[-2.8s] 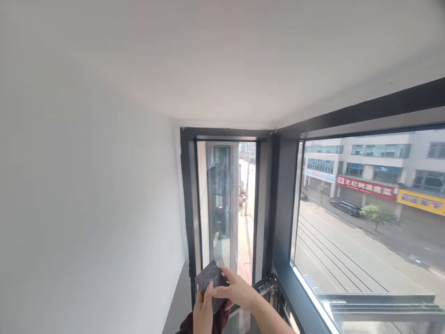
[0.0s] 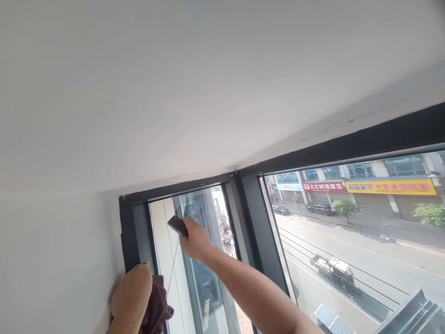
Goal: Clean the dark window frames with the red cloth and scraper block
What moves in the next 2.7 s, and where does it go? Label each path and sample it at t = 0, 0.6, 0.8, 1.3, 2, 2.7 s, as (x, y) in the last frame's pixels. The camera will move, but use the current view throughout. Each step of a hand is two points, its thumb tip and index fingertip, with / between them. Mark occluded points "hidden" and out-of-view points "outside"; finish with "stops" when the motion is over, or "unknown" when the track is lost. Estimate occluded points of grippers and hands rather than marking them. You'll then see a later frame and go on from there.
dark red cloth: hidden (157, 318) (159, 317) (158, 319) (158, 324) (161, 328)
flat gray scraper block: (178, 226) (209, 201) (212, 200) (215, 200) hidden hidden
right hand: (189, 233)/(185, 215) (212, 204)/(207, 185) (215, 204)/(207, 185) (217, 201)/(206, 183) (223, 198)/(206, 183) (223, 198)/(207, 182)

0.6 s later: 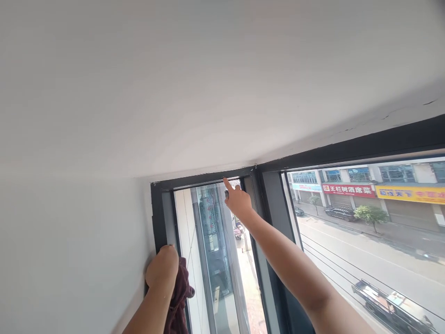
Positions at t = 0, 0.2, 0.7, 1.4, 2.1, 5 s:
dark red cloth: (180, 293) (182, 293) (181, 295) (181, 299) (183, 302) hidden
flat gray scraper block: (228, 194) (230, 193) (233, 193) hidden hidden (256, 211)
right hand: (230, 197)/(226, 177) (233, 197)/(226, 177) (236, 195)/(225, 176) (242, 191)/(225, 175) (241, 191)/(226, 175) (264, 203)/(262, 204)

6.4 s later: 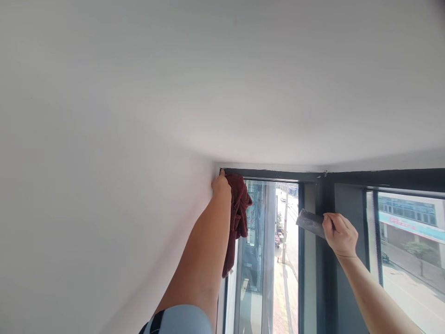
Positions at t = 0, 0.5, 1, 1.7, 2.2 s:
left hand: (222, 169)/(221, 176) (222, 169)/(221, 177) (223, 170)/(222, 176) (223, 169)/(225, 177) (231, 173)/(226, 174)

